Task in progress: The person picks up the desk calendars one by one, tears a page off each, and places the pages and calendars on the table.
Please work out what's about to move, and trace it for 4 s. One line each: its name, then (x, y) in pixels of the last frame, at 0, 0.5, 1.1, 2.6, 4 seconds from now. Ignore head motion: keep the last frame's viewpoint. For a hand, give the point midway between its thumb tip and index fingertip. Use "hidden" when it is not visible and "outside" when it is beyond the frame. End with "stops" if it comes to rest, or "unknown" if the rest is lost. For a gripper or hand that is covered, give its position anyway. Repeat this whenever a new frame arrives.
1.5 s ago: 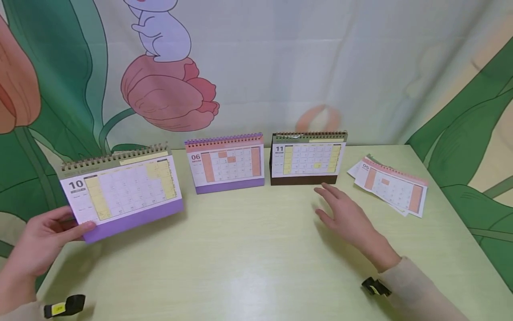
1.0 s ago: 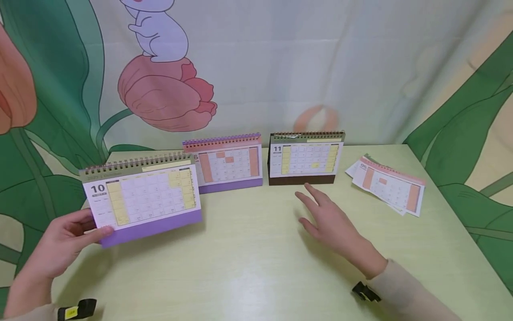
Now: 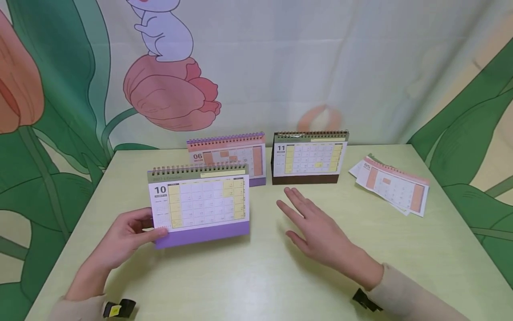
purple desk calendar with green and yellow pages: (200, 205) (223, 201) (244, 201) (275, 199) (274, 197)
October calendar page: (200, 200) (222, 195) (244, 196) (275, 195) (274, 192)
left hand: (173, 214) (195, 211) (216, 213) (243, 213) (246, 214)
right hand: (274, 211) (264, 214) (257, 216) (257, 200) (261, 192)

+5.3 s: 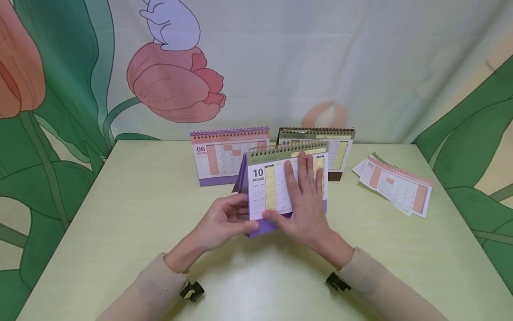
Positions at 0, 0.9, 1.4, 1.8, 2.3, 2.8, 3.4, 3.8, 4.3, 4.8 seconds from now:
purple desk calendar with green and yellow pages: (286, 187) (283, 184) (280, 184) (281, 180) (278, 180) stops
October calendar page: (287, 182) (284, 178) (284, 176) (283, 175) (280, 173) (279, 169) stops
left hand: (255, 207) (248, 197) (245, 194) stops

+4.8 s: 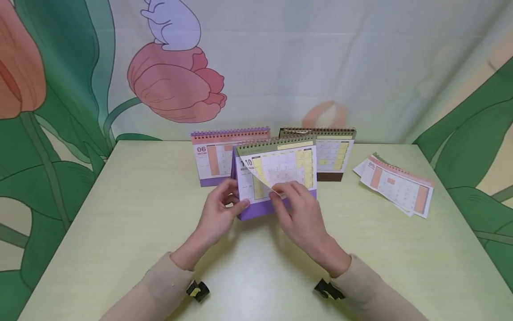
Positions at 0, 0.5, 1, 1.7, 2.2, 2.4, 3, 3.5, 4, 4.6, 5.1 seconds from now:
purple desk calendar with green and yellow pages: (276, 177) (272, 176) (273, 182) (270, 182) (266, 184) (264, 185) (258, 186) (249, 186) (244, 189) (247, 193) (249, 194)
October calendar page: (281, 168) (279, 167) (282, 173) (287, 168) (296, 164) (301, 163) (320, 162) (342, 154) (345, 156) (350, 160) (353, 159)
left hand: (244, 191) (239, 191) (240, 194) (239, 196) (234, 197) (232, 197) (224, 197) (212, 196) (207, 195) stops
right hand: (264, 190) (271, 185) (276, 181) (283, 177) (300, 168) (306, 161) (328, 149) (354, 143) (359, 147) (362, 148) (365, 145)

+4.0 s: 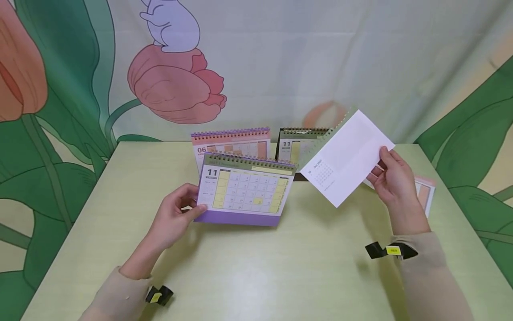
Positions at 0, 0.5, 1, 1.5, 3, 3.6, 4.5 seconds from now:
purple desk calendar with green and yellow pages: (244, 189) (247, 193) (249, 194) (218, 184) (224, 185) stops
October calendar page: (345, 156) (350, 160) (354, 159) (396, 159) (409, 159) (409, 162) (402, 150)
left hand: (207, 195) (207, 198) (209, 199) (187, 197) (193, 196) stops
right hand: (359, 146) (362, 148) (366, 145) (406, 150) (400, 160) (401, 160) (393, 156)

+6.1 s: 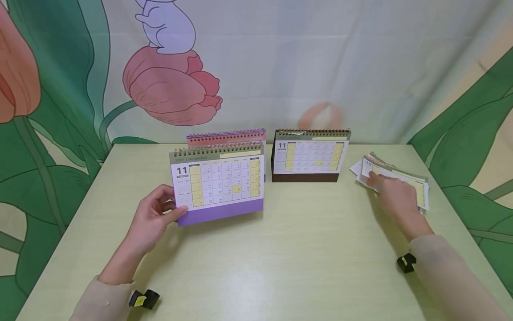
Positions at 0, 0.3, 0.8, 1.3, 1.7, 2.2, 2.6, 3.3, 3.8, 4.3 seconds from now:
purple desk calendar with green and yellow pages: (218, 185) (218, 185) (217, 184) (203, 183) (182, 185) (156, 182) (140, 184) (140, 180) (142, 177) hidden
left hand: (189, 197) (189, 197) (187, 197) (176, 200) (159, 201) (139, 202) (125, 203) (125, 194) (127, 192) unknown
right hand: (355, 178) (353, 180) (350, 184) (347, 185) (342, 185) (340, 187) (340, 188) (338, 189) (332, 191) unknown

